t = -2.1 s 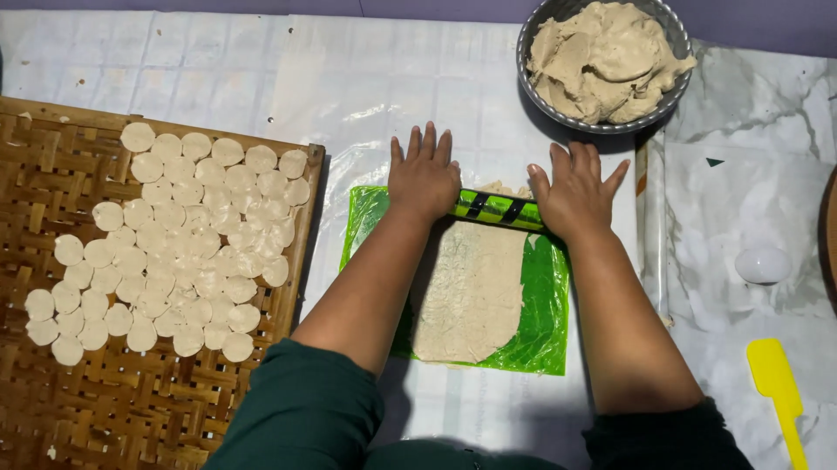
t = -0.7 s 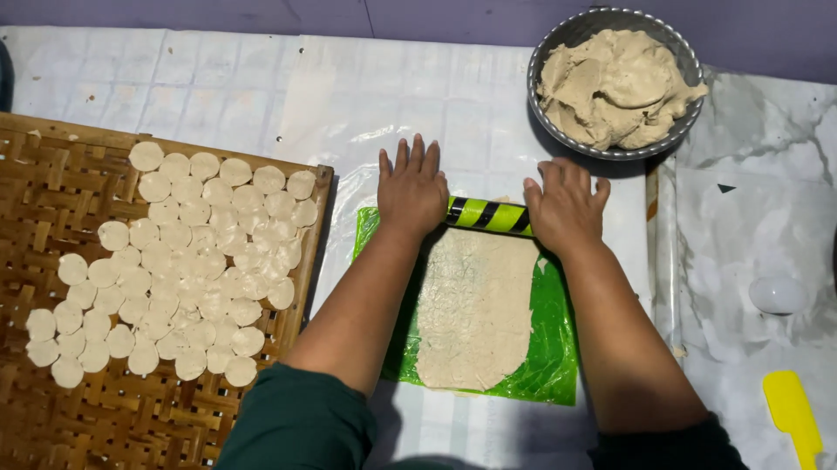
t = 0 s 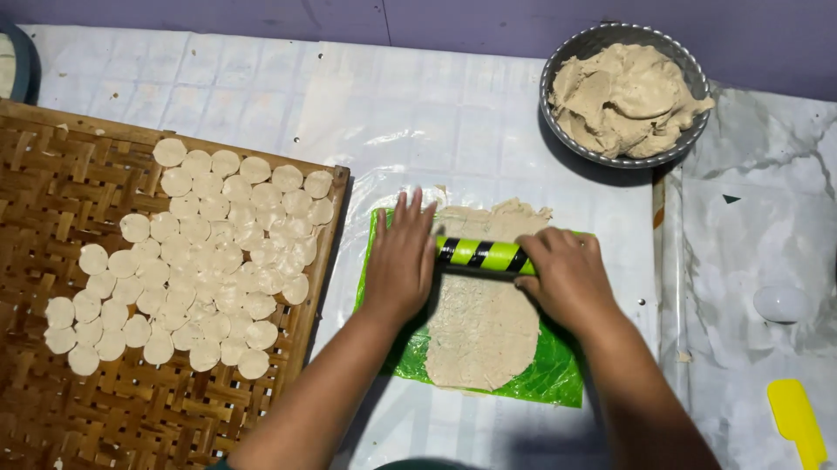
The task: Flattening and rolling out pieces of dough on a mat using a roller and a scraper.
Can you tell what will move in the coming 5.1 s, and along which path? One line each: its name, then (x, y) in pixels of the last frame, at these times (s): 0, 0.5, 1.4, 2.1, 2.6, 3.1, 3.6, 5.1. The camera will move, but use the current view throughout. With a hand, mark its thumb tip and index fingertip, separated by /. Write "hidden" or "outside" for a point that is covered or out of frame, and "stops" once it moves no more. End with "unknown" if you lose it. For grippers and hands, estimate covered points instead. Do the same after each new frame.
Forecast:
green and black striped rolling pin: (481, 255) (481, 234) (491, 331) (482, 385) (476, 440) (491, 382) (488, 447) (446, 297)
yellow plastic scraper: (803, 435) (803, 435) (803, 435) (803, 435) (803, 435) (803, 435) (803, 435) (524, 408)
left hand: (431, 238)/(431, 201) (452, 188)/(442, 152) (469, 323)/(452, 296) (444, 351)/(440, 316) (409, 424)/(429, 395) (468, 324)/(454, 280) (433, 430)/(437, 394) (482, 453)/(476, 431)
right hand: (517, 286)/(519, 244) (508, 202)/(522, 163) (522, 333)/(538, 287) (523, 369)/(540, 327) (526, 453)/(531, 407) (531, 340)/(546, 304) (693, 420)/(718, 404) (527, 429)/(525, 413)

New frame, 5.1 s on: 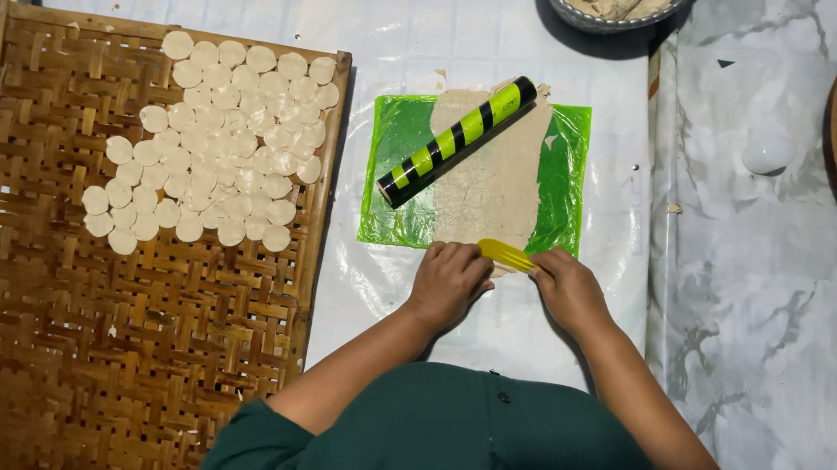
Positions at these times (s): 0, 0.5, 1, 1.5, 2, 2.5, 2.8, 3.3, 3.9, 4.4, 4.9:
green and black striped rolling pin: (456, 141) (456, 141) (450, 141) (480, 179) (480, 175) (490, 171) (475, 180) (479, 180) (499, 184) (480, 185) (463, 155)
yellow plastic scraper: (531, 268) (614, 264) (622, 220) (514, 82) (527, 90) (550, 87) (528, 81) (539, 76) (533, 98) (611, 175) (549, 213)
ragged beige dough scrap: hidden hidden hidden hidden hidden hidden (502, 81) (502, 81) (495, 76) (578, 139) (533, 184)
left hand: (493, 286)/(487, 266) (514, 224)/(516, 225) (460, 170)/(442, 124) (472, 206)/(476, 162) (472, 203)/(464, 157) (452, 195)/(434, 160) (411, 191)/(399, 170) (406, 186)/(401, 169) (475, 95)/(476, 74) (483, 188)/(472, 148) (446, 194)/(424, 163)
right hand: (533, 273)/(532, 262) (610, 272)/(615, 263) (621, 227)/(627, 222) (507, 97)/(510, 84) (523, 97)/(523, 95) (548, 92)/(550, 88) (526, 88)/(528, 84) (535, 76)/(540, 80) (529, 91)/(536, 97) (610, 173)/(604, 182) (557, 251)/(561, 213)

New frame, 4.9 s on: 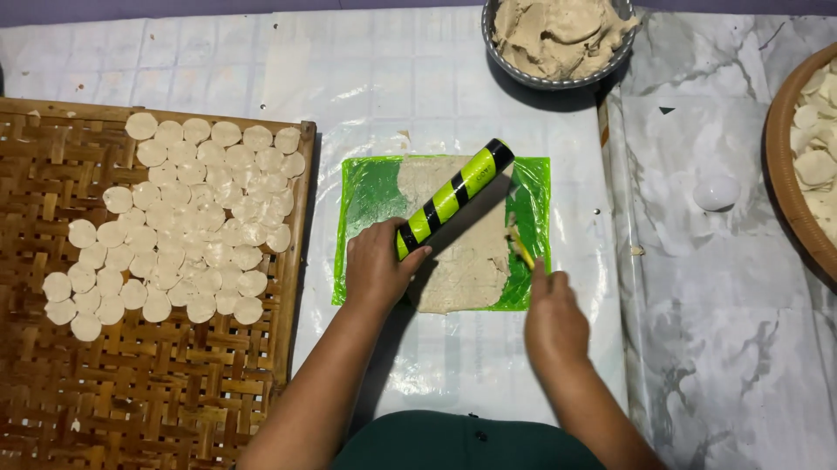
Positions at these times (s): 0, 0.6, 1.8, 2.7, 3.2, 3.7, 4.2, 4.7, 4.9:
green and black striped rolling pin: (442, 206) (458, 223) (431, 211) (427, 209) (457, 230) (483, 237) (485, 219) (483, 231) (481, 253)
yellow plastic scraper: (531, 262) (709, 308) (727, 327) stops
ragged beige dough scrap: (513, 236) hidden (495, 224) (499, 234) hidden hidden hidden hidden hidden
left hand: (428, 252)/(404, 222) (432, 262)/(415, 228) (414, 252)/(393, 223) (410, 251)/(386, 224) (427, 261)/(413, 225) (462, 234)/(456, 195) (453, 184)/(441, 145) (455, 165)/(427, 125) (450, 208)/(432, 166)
right hand: (543, 299)/(543, 260) (693, 330)/(714, 301) (476, 267)/(469, 243) (495, 252)/(500, 246) (529, 254)/(538, 213) (520, 243)/(546, 207) (523, 185)/(537, 150) (530, 169)/(548, 136) (526, 206)/(533, 176)

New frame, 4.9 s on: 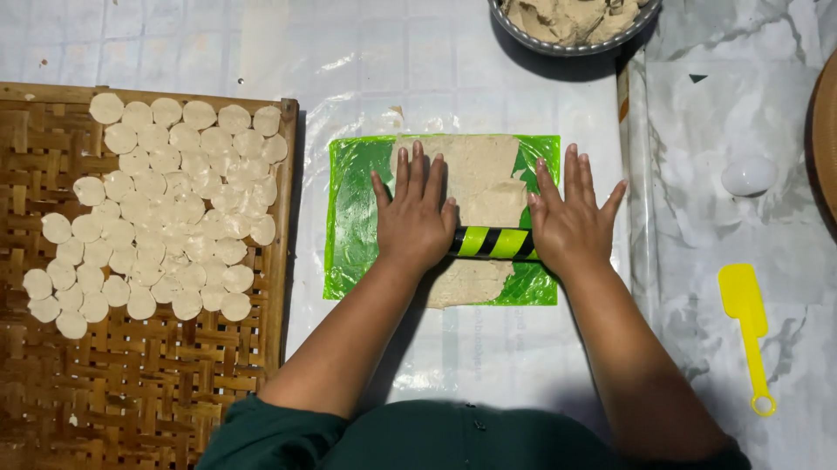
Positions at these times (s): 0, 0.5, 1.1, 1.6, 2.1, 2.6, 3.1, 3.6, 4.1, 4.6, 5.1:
green and black striped rolling pin: (484, 243) (467, 297) (483, 215) (490, 153) (496, 132) (496, 76) (469, 129) (466, 90) (460, 240) (445, 290) (446, 333)
left hand: (450, 199)/(431, 153) (433, 310)/(434, 270) (452, 213)/(441, 176) (460, 106)/(435, 70) (451, 140)/(440, 106) (436, 59)/(429, 30) (429, 120)/(417, 91) (398, 47)/(376, 16) (419, 171)/(385, 130) (408, 273)/(398, 236) (399, 336)/(395, 301)
right hand: (533, 196)/(541, 162) (527, 316)/(546, 271) (523, 227)/(550, 189) (530, 108)/(545, 87) (504, 158)/(536, 111) (540, 116)/(535, 76) (494, 133)/(521, 94) (513, 133)/(509, 92) (484, 195)/(495, 159) (485, 286)/(506, 240) (509, 337)/(504, 301)

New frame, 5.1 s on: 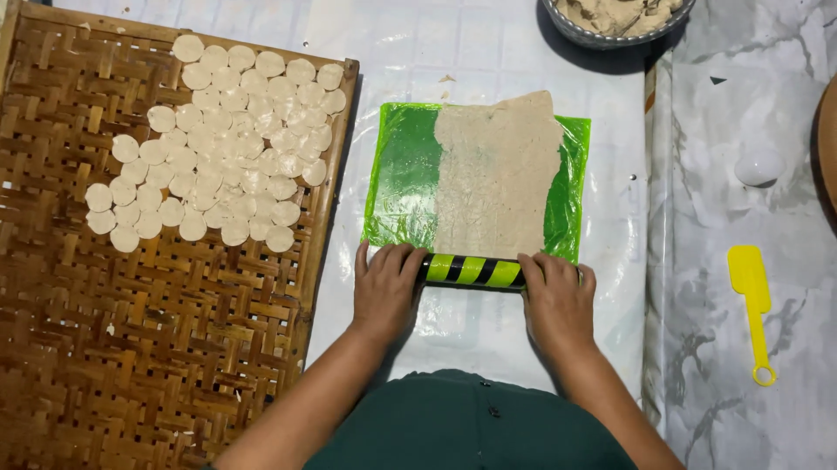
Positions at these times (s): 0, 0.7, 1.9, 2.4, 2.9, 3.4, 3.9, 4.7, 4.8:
green and black striped rolling pin: (471, 270) (495, 233) (466, 160) (458, 160) (458, 160) (458, 160) (458, 160) (455, 151) (455, 150)
yellow plastic scraper: (755, 305) (755, 305) (579, 267) (489, 260) (615, 310) (510, 285) (535, 278) (560, 117) (544, 105)
thin beige dough scrap: hidden hidden hidden (457, 275) (457, 275) (454, 269) (512, 248) (540, 206) (540, 206)
left hand: (422, 282)/(422, 247) (473, 195)/(453, 153) (428, 187)/(420, 147) (406, 224)/(406, 203) (429, 279)/(424, 268) (447, 274)/(439, 260) (459, 280)/(482, 249) (444, 171)/(450, 139) (440, 172)/(450, 140)
right hand: (526, 290)/(525, 255) (536, 204)/(552, 169) (572, 273)/(577, 263) (482, 262)/(481, 258) (595, 307)/(608, 305) (493, 285)/(507, 286) (527, 270)/(529, 285) (563, 120)/(557, 118) (543, 106)/(537, 104)

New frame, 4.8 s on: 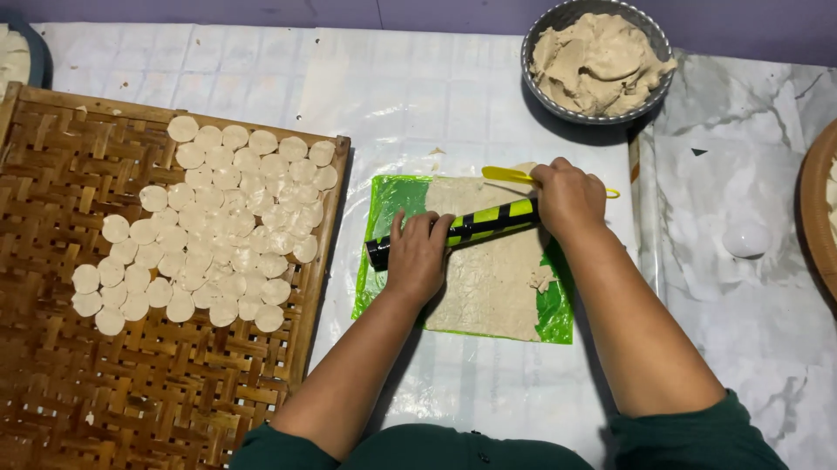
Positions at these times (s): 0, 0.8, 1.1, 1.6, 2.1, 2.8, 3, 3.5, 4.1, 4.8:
green and black striped rolling pin: (455, 231) (452, 259) (451, 259) (448, 261) (452, 266) (458, 258) (500, 283) (513, 266) (528, 241) (516, 313)
yellow plastic scraper: (540, 181) (609, 180) (581, 179) (569, 171) (596, 281) (737, 372) stops
triangular beige dough scrap: hidden (519, 171) (512, 171) (516, 143) (545, 260) hidden hidden hidden hidden hidden
left hand: (440, 246)/(449, 217) (442, 281)/(444, 249) (441, 280)/(443, 248) (439, 280)/(441, 248) (439, 285)/(428, 238) (440, 280)/(433, 243) (478, 300)/(478, 260) (510, 259)/(504, 217) (502, 214)/(493, 170) (474, 310)/(477, 281)
right hand: (540, 184)/(533, 181) (600, 181)/(603, 181) (564, 174)/(575, 177) (561, 159)/(567, 180) (600, 299)/(592, 289) (704, 356)/(722, 330) (597, 324)/(619, 274) (551, 263)/(573, 232) (556, 219)/(577, 186) (565, 344)/(571, 310)

